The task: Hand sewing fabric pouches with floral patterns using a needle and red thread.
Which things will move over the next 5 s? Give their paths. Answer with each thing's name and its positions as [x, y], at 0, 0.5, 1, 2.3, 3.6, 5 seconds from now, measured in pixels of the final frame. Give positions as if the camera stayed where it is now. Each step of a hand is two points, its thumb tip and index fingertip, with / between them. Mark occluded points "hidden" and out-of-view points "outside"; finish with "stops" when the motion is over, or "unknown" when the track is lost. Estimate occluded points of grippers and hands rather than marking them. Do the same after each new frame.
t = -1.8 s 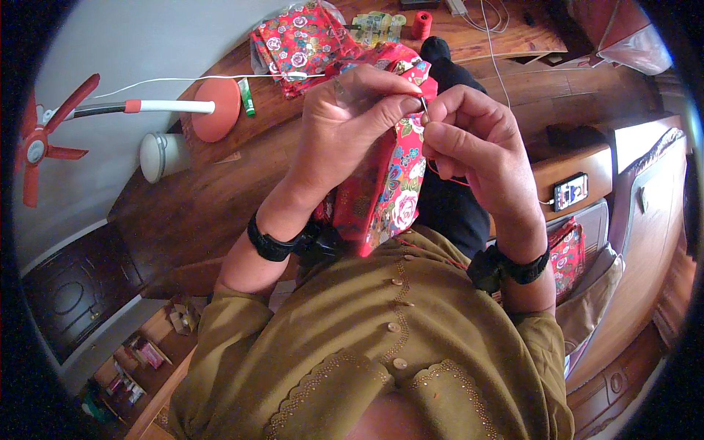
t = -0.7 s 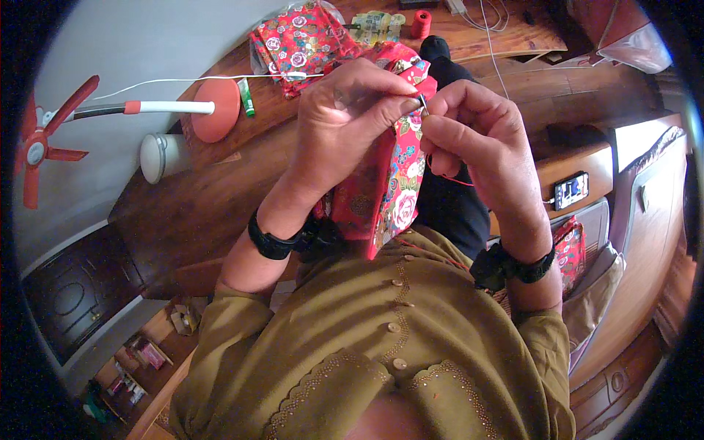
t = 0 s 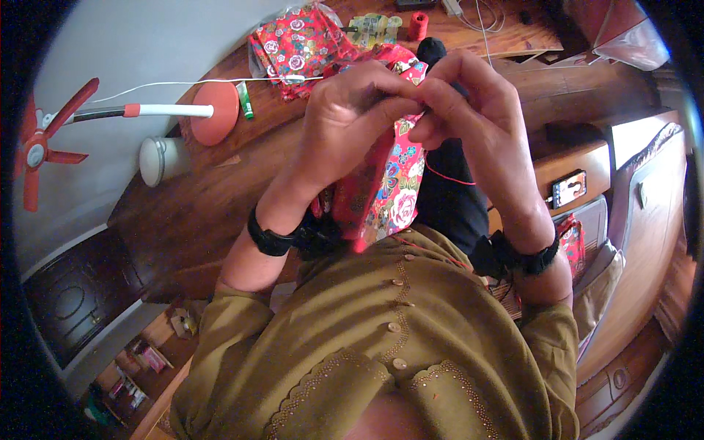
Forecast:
red floral fabric pouch: [387, 174] [382, 153] [381, 148] [375, 158] stops
red thread: [447, 177] [501, 30] [530, 61] [463, 81] hidden [45, 157]
small thread snips: [333, 75] [329, 60] [337, 54] hidden hidden hidden
left hand: [411, 106]/[413, 93] [381, 77]/[386, 74] [381, 71]/[387, 72] [384, 122]/[384, 127] [376, 61]/[395, 77] [311, 113]/[317, 139]
right hand: [426, 83]/[424, 88] [529, 12]/[532, 12] [567, 40]/[570, 40] [429, 65]/[427, 54] unknown

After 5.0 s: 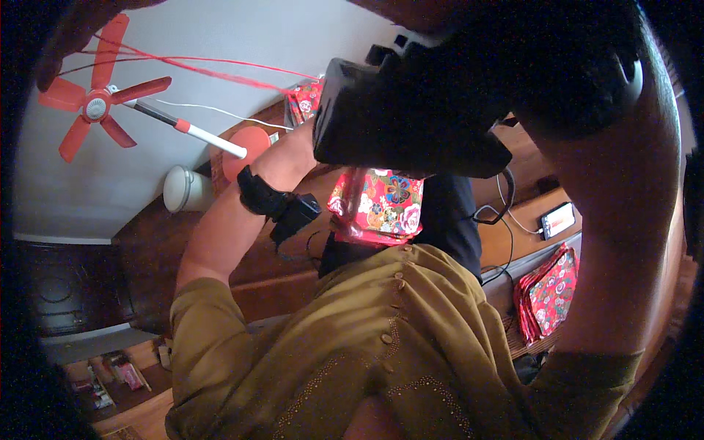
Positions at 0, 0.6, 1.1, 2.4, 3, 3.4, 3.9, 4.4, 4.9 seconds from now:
red thread: [209, 68] [329, 47] [457, 132] [432, 145] [440, 142] [439, 143] [436, 143] [437, 163] [443, 144]
small thread snips: hidden hidden [332, 148] [341, 150] [344, 145] [346, 149] [346, 151] [350, 157] hidden
left hand: [360, 128]/[361, 145] [365, 143]/[373, 155] [352, 157]/[361, 161] [365, 151]/[369, 164] [367, 146]/[375, 160] [369, 151]/[377, 167] [371, 152]/[379, 165] [379, 160]/[382, 174] [375, 166]/[377, 180]
right hand: outside [626, 42]/[622, 44] [683, 149]/[679, 149] [446, 164]/[448, 148] [390, 196]/[393, 188] [407, 184]/[410, 176] [401, 199]/[401, 194] [439, 133]/[443, 128] [396, 175]/[407, 165]

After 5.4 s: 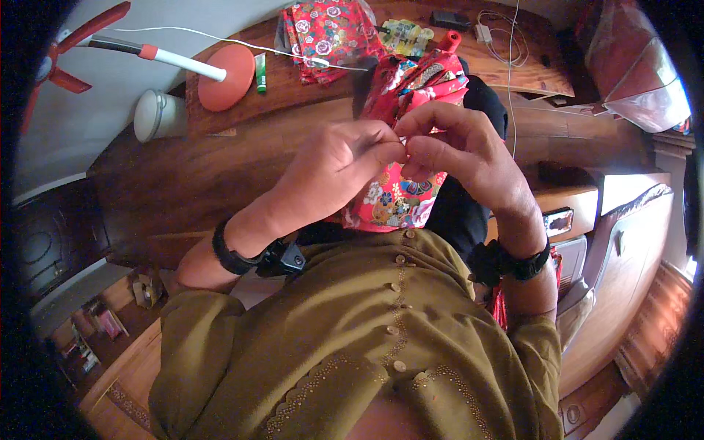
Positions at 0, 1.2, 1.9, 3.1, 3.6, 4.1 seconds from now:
red floral fabric pouch: [416, 99] [416, 99] [402, 120] [408, 135] [419, 137] [419, 137]
sewing needle: [404, 147] [397, 147] hidden [434, 172] [426, 168] [417, 163]
red thread: hidden hidden [495, 138] hidden [468, 168] [423, 161]
left hand: [398, 150]/[394, 160] [399, 168]/[397, 160] [410, 178]/[403, 172] [421, 205]/[431, 198] [414, 174]/[414, 174] [396, 163]/[388, 163]
right hand: [412, 144]/[404, 133] [414, 138]/[414, 130] [423, 147]/[419, 139] [447, 169]/[450, 164] [463, 117]/[463, 122] [434, 168]/[438, 159]

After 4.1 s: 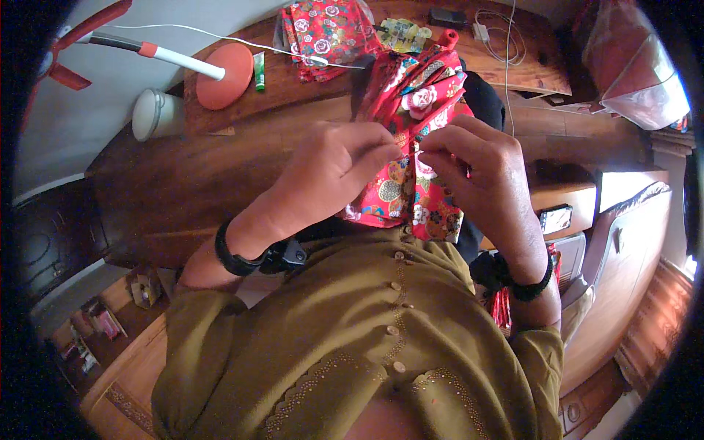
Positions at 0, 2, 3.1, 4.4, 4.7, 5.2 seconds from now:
red thread: [421, 152] [492, 158] [466, 139] [480, 70] [514, 74] [480, 228]
left hand: [394, 154]/[386, 155] [389, 129]/[386, 146] [396, 146]/[394, 150] [394, 127]/[401, 132] [412, 130]/[415, 134] [472, 152]/[490, 172]
right hand: [432, 158]/[436, 149] [613, 180]/[615, 173] [437, 122]/[444, 111] outside outside [489, 313]/[492, 312]

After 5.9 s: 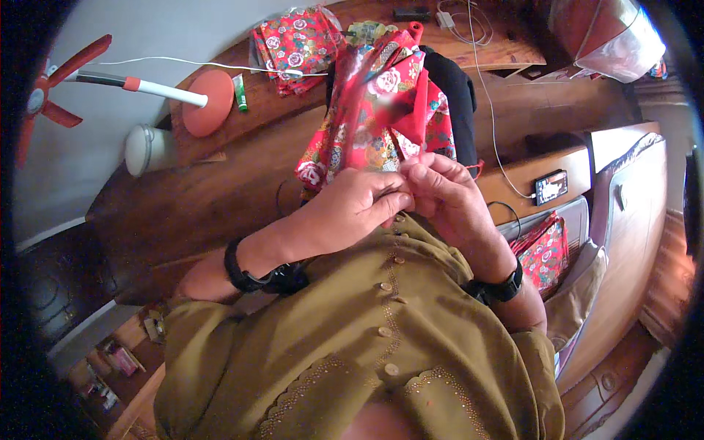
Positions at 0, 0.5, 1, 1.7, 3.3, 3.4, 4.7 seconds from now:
red floral fabric pouch: [385, 115] [400, 123] [399, 127] [396, 125] [397, 108] [397, 109] [388, 126]
red thread: [471, 168] [472, 173] [472, 184] [468, 174] hidden hidden hidden
small thread snips: hidden [447, 203] [463, 207] hidden hidden hidden hidden
left hand: [407, 200]/[407, 205] [437, 204]/[445, 190] [464, 217]/[471, 197] [468, 219]/[478, 206] [399, 121]/[378, 107] [403, 121]/[383, 106] [388, 73]/[391, 72]
right hand: [422, 166]/[405, 167] [479, 197]/[469, 200] [480, 218]/[473, 220] [480, 221]/[476, 226] [415, 106]/[420, 101] [416, 107]/[421, 101] [421, 90]/[423, 70]

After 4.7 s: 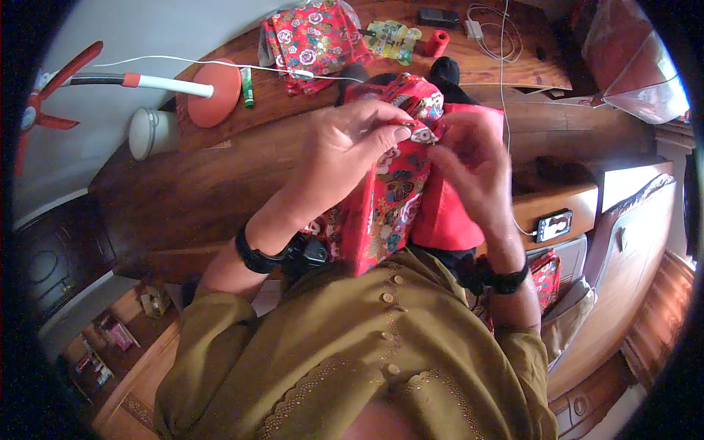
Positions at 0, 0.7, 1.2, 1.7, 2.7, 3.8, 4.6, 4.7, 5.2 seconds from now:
sewing needle: hidden [469, 145] [457, 149] [451, 154] [458, 149] [461, 144] [455, 154] stops
left hand: [402, 132]/[407, 128] [439, 154]/[440, 144] [433, 155]/[436, 144] [432, 157]/[435, 144] [434, 155]/[440, 147] [439, 145]/[443, 138] [436, 150]/[445, 144] [436, 151]/[445, 144] [429, 151]/[438, 144]
right hand: [437, 149]/[444, 127] [491, 152]/[492, 142] [482, 157]/[478, 146] [467, 155]/[469, 150] [477, 154]/[476, 148] [473, 154]/[474, 150] [466, 163]/[468, 160] [463, 164]/[467, 158] [470, 160]/[472, 156]

